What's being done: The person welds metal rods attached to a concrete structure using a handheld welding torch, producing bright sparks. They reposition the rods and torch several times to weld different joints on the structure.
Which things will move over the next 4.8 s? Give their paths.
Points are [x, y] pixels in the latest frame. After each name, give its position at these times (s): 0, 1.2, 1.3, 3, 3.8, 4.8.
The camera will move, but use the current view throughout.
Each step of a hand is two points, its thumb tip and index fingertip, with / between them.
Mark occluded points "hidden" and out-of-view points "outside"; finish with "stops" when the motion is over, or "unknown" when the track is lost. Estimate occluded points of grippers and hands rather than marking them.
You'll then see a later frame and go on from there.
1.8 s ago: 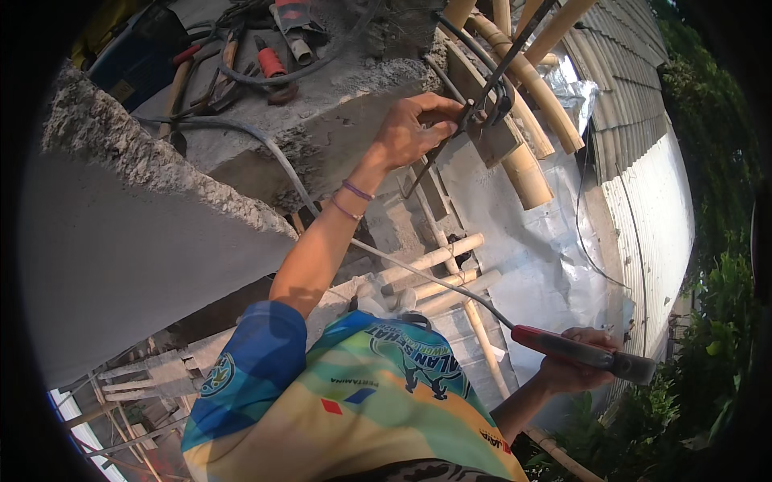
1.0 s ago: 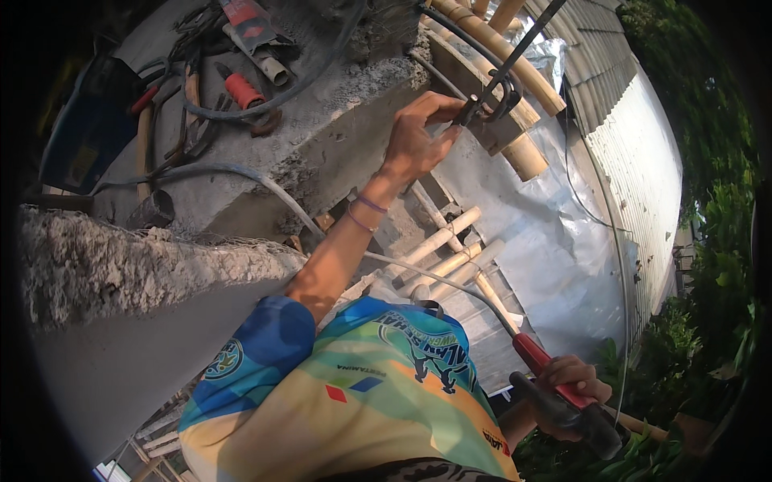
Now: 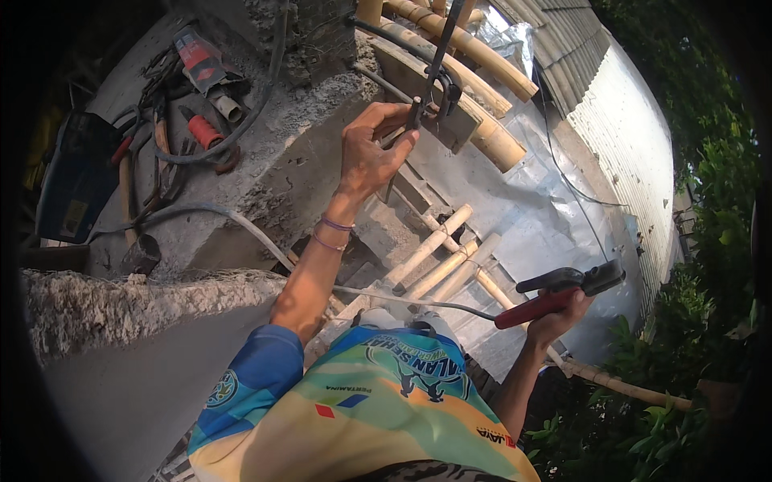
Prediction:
red and black welding electrode holder: [558, 296] [478, 107] [477, 102] [480, 108] stops
left hand: [416, 135]/[412, 111] [424, 138]/[399, 121] [425, 137]/[401, 118] [409, 130]/[379, 113] [412, 129]/[396, 115] [407, 126]/[395, 116]
right hand: [584, 294]/[580, 272] [460, 96]/[466, 82] [460, 96]/[468, 81] [521, 232]/[506, 222] [292, 276]/[268, 200] [299, 241]/[273, 166]

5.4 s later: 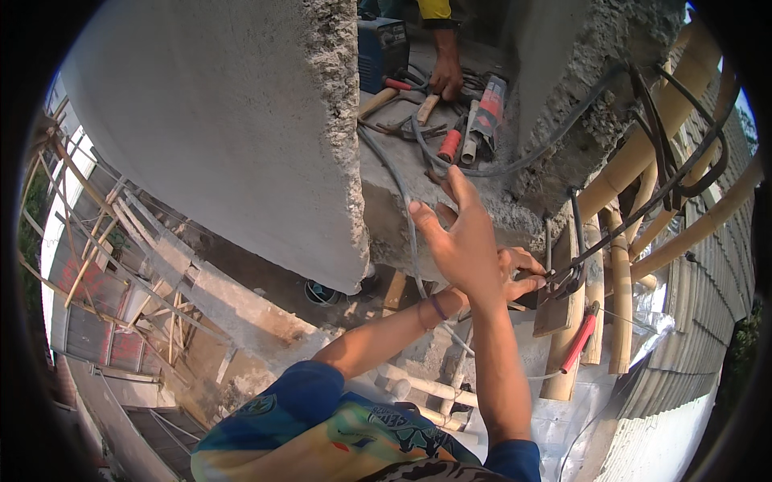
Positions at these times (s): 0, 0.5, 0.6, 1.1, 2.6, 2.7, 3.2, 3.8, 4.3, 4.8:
long-handled metal pincers: [427, 108] [427, 108] [421, 89] [440, 86] [465, 355] [477, 322] [486, 300] [478, 291] stops
right hand: [418, 203]/[456, 172] [410, 105]/[416, 108] [411, 98]/[415, 104] [430, 87]/[479, 83] [435, 369]/[473, 346] [442, 333]/[491, 303] [451, 309]/[495, 275] [442, 297]/[490, 263] [452, 294]/[496, 257] [463, 285]/[486, 257]

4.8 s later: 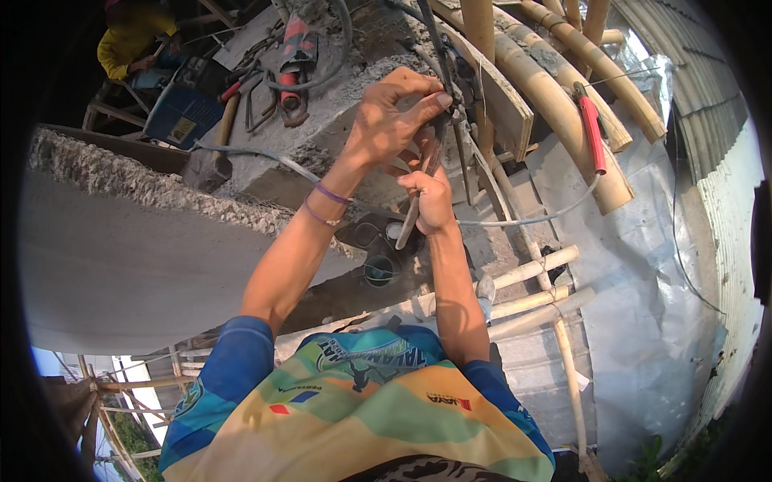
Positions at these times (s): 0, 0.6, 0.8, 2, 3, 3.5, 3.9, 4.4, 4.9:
red and black welding electrode holder: [591, 128] [591, 128] [591, 128] [591, 128] [591, 119] [674, 159] outside [447, 453] [427, 350]
left hand: [443, 101]/[441, 94] [451, 105]/[446, 92] [451, 105]/[447, 94] [420, 243]/[385, 148] [414, 249]/[384, 152] [420, 245]/[388, 151] [426, 239]/[391, 149] [435, 238]/[395, 146] [439, 237]/[398, 145]
right hand: [404, 178]/[408, 134] [410, 184]/[412, 128] [411, 185]/[413, 127] [419, 183]/[415, 127] [585, 132]/[599, 128] [662, 148]/[696, 149] unknown

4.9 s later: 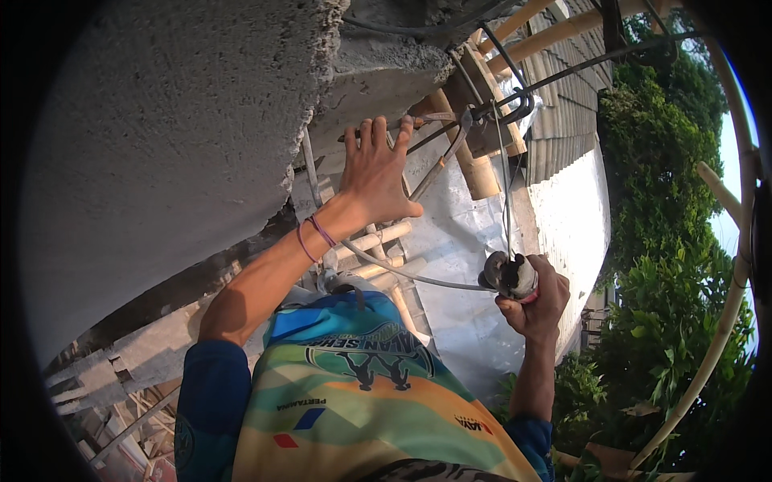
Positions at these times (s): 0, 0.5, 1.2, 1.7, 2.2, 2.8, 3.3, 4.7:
red and black welding electrode holder: [511, 276] [518, 273] [524, 287] [513, 279] [512, 269] [557, 302] [543, 269] [548, 278]
right hand: [481, 301]/[518, 262] [492, 295]/[520, 257] [495, 310]/[530, 264] [485, 300]/[524, 259] [488, 292]/[525, 255] [556, 327]/[567, 256] [537, 292]/[556, 245] [540, 301]/[557, 253]

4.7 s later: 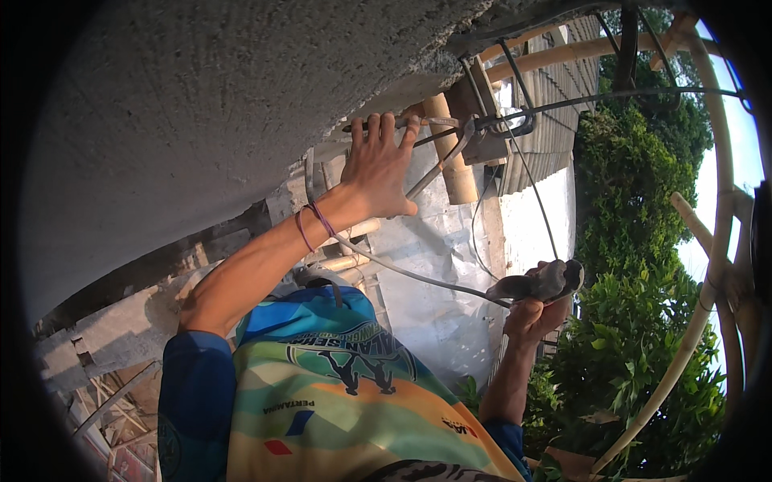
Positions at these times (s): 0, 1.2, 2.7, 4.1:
right hand: [530, 306]/[541, 264] [529, 300]/[542, 257] [533, 307]/[531, 271] [524, 292]/[537, 255]

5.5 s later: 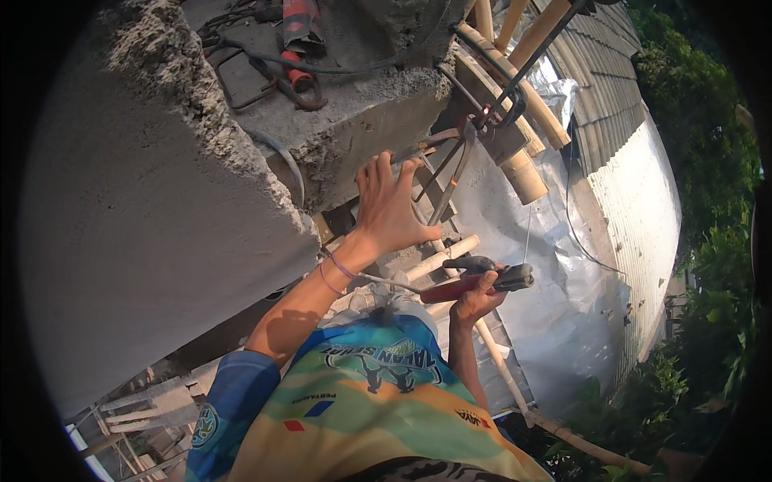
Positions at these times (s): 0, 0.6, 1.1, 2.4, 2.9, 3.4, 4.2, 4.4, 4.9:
red and black welding electrode holder: [479, 282] [498, 314] [489, 307] [497, 287] [498, 285] [522, 303] [520, 332] [525, 329] [509, 344]
long-handled metal pincers: [440, 163] [439, 164] [441, 164] [437, 164] [438, 165] [442, 163] [425, 193] [387, 156] [282, 52]
left hand: [429, 227]/[417, 161] [432, 226]/[418, 173] [432, 228]/[417, 176] [430, 225]/[419, 180] [428, 225]/[419, 181] [432, 227]/[411, 165] [404, 229]/[406, 225] [384, 189]/[389, 185] [425, 82]/[360, 57]
right hand: [492, 271]/[493, 264] [468, 325]/[495, 297] [455, 313]/[485, 288] [470, 280]/[491, 266] [471, 278]/[494, 261] [508, 319]/[523, 283] [530, 331]/[528, 319] [538, 330]/[534, 316] [518, 347]/[520, 331]

